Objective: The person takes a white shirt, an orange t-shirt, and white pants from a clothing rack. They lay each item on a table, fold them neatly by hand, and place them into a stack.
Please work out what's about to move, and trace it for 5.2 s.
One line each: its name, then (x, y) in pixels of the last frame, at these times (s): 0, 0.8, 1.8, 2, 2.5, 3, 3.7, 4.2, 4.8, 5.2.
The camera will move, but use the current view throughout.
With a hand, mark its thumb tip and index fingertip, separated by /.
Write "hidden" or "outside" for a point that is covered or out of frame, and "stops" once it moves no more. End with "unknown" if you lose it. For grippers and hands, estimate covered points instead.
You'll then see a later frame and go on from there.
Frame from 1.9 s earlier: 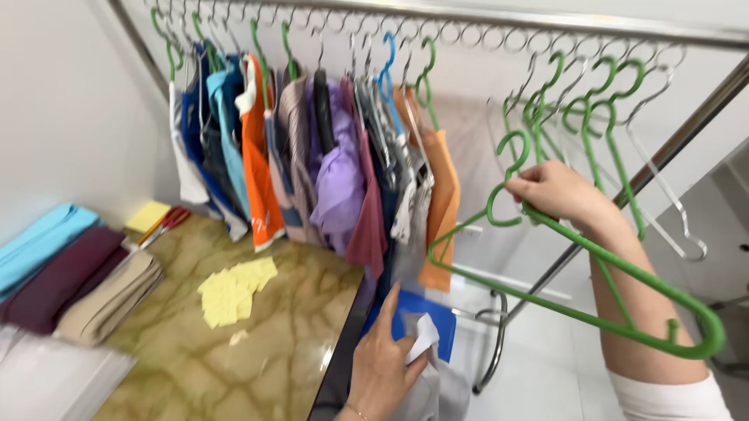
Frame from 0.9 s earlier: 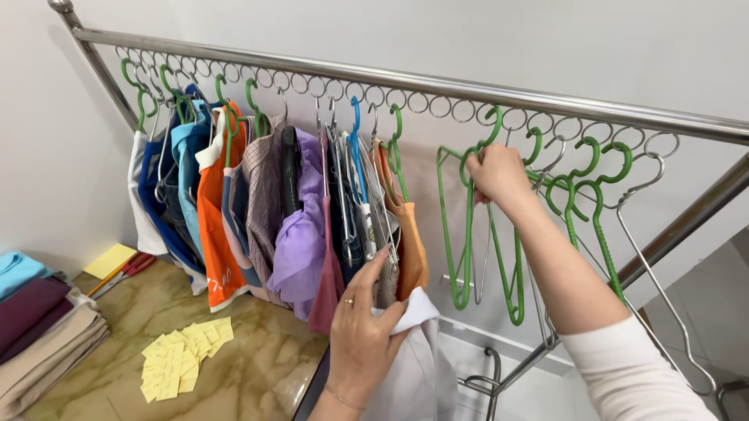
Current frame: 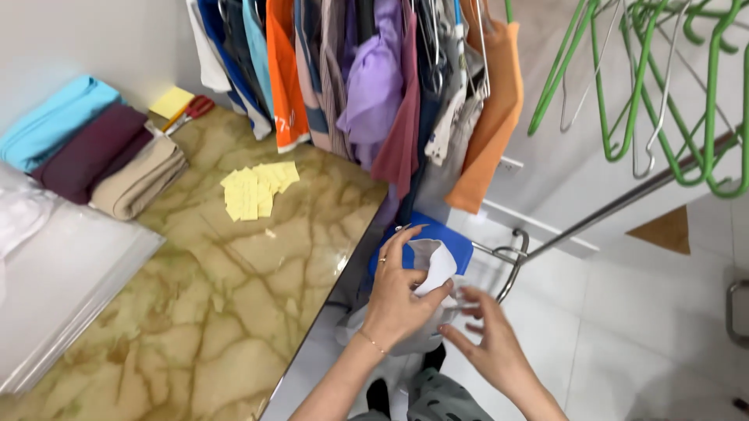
white long-sleeved shirt: (427, 310) (558, 379) outside outside outside (203, 379) (225, 359) (231, 370) (230, 369) (244, 364)
left hand: (448, 282)/(428, 302) outside/(419, 385) outside outside outside outside (111, 418)/outside outside/(65, 403) outside/(9, 420) outside
right hand: (441, 331)/(459, 292) outside (563, 411)/(557, 384) (488, 340)/(454, 334) unknown

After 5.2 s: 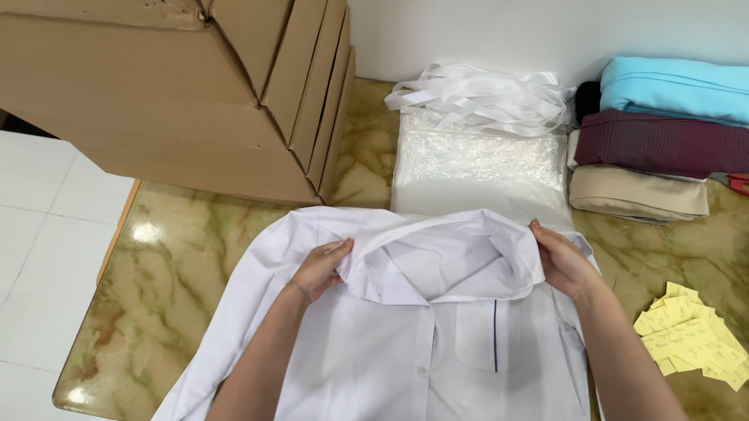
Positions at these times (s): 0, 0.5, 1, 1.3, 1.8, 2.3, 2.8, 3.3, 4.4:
white long-sleeved shirt: (427, 345) (432, 320) (430, 308) (430, 308) (430, 308) (430, 308) (430, 308) (429, 324) (442, 316)
left hand: (353, 235)/(354, 243) (390, 193)/(385, 185) (399, 278)/(393, 248) (430, 237)/(411, 203) (409, 274)/(397, 239) outside/(295, 390) (198, 410)/(228, 396) (129, 339)/(147, 339) (316, 276)/(310, 279)
right hand: (534, 228)/(520, 232) (502, 191)/(504, 183) (500, 274)/(506, 253) (475, 221)/(493, 198) (489, 274)/(509, 246) outside outside (445, 411)/(447, 402) outside

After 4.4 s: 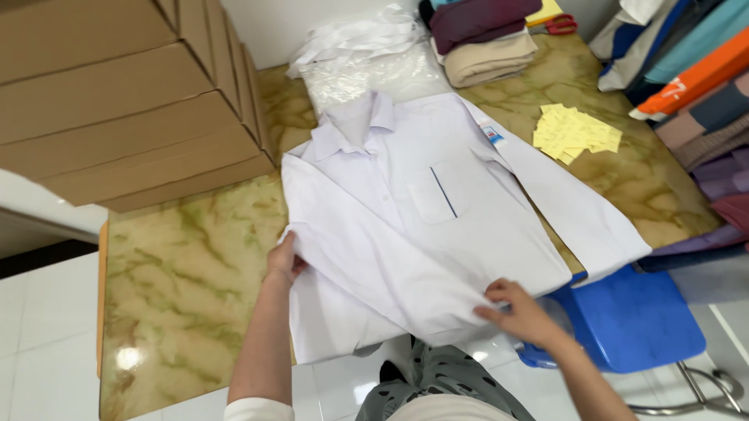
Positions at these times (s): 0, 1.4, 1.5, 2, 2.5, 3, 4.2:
white long-sleeved shirt: (415, 234) (405, 234) (403, 233) (404, 229) (398, 226) (413, 235) (425, 242)
left hand: (292, 228)/(290, 242) (461, 262)/(458, 258) (475, 230)/(497, 258) (390, 255)/(389, 260) (351, 313)/(353, 304) (337, 334)/(328, 340) (298, 165)/(294, 161)
right hand: (476, 313)/(483, 311) (592, 263)/(585, 250) (550, 273)/(541, 265) (508, 256)/(505, 257) (485, 161)/(480, 164) (507, 166)/(498, 177) (480, 110)/(479, 105)

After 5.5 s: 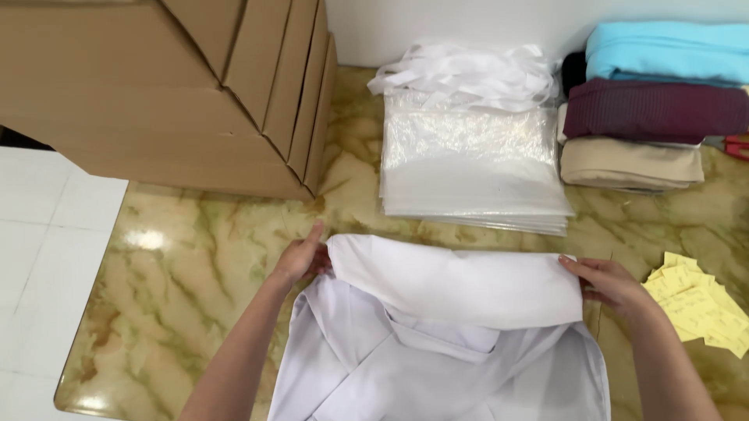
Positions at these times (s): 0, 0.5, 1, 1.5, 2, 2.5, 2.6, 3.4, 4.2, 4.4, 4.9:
white long-sleeved shirt: (445, 339) (448, 336) (447, 330) (441, 344) (437, 348) (438, 368) (439, 370) (438, 378) (432, 377) (433, 380) (418, 408)
left hand: (321, 219)/(331, 257) (349, 248)/(344, 240) (405, 271)/(397, 237) (354, 258)/(356, 254) (363, 285)/(352, 275) (354, 293)/(364, 292) (351, 308)/(360, 308) (354, 326)/(362, 302) (345, 339)/(346, 295) (347, 314)/(355, 299) (339, 366)/(328, 343)
right hand: (562, 260)/(560, 265) (557, 267)/(566, 259) (479, 268)/(483, 242) (551, 283)/(532, 271) (533, 304)/(536, 279) (553, 319)/(533, 315) (552, 333)/(536, 331) (541, 343)/(537, 320) (535, 361)/(536, 322) (549, 352)/(543, 323) (522, 398)/(539, 363)

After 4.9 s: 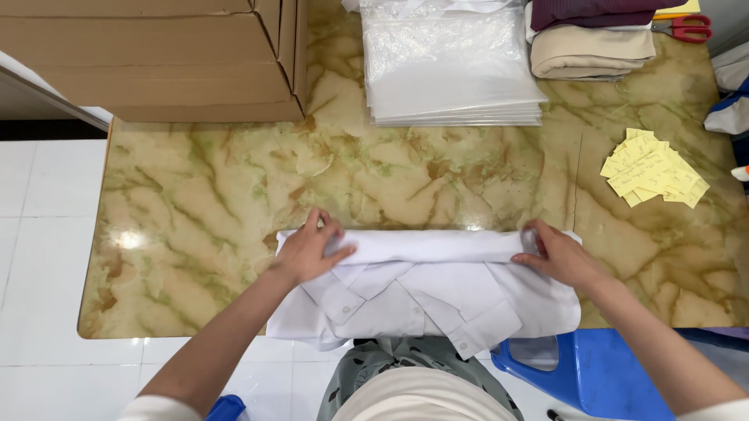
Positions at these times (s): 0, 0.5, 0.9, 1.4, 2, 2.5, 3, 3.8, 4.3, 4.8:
white long-sleeved shirt: (427, 281) (421, 282) (415, 290) (403, 296) (409, 291) (396, 271) (391, 267) (393, 264) (388, 259) (391, 256)
left hand: (352, 252)/(338, 238) (347, 259)/(349, 240) (332, 268)/(342, 268) (262, 273)/(272, 271) (350, 287)/(347, 252) (307, 253)/(326, 227) (393, 306)/(415, 285) (400, 258)/(411, 235) (260, 221)/(283, 217) (300, 256)/(273, 189)
right hand: (516, 259)/(528, 231) (509, 265)/(512, 241) (516, 295)/(509, 267) (507, 289)/(508, 255) (506, 266)/(509, 241) (496, 258)/(492, 247) (507, 253)/(487, 238) (492, 266)/(489, 244) (493, 270)/(487, 256) (491, 276)/(489, 257)

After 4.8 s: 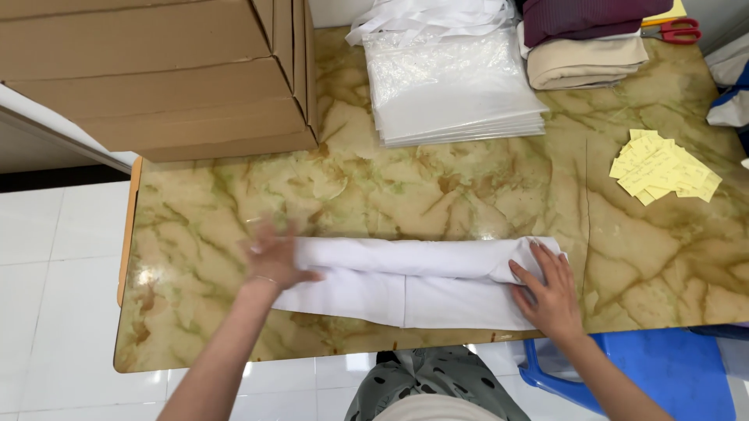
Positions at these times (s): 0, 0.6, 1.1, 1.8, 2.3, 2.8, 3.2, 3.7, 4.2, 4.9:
white long-sleeved shirt: (412, 271) (410, 284) (408, 291) (411, 305) (418, 285) (452, 274) (478, 273) (502, 263) (486, 234) (499, 260)
left hand: (324, 277)/(293, 215) (352, 288)/(348, 267) (404, 301)/(386, 264) (368, 316)/(348, 278) (316, 333)/(291, 319) (404, 267)/(406, 275) (491, 222)/(505, 235) (502, 240)/(518, 228) (487, 281)/(484, 237) (461, 265)/(497, 247)
right hand: (514, 284)/(509, 265) (502, 294)/(498, 258) (512, 301)/(491, 267) (477, 294)/(489, 267) (457, 277)/(465, 251) (445, 271)/(420, 273) (454, 284)/(445, 280) (521, 258)/(560, 243) (487, 221)/(486, 196) (529, 230)/(553, 233)

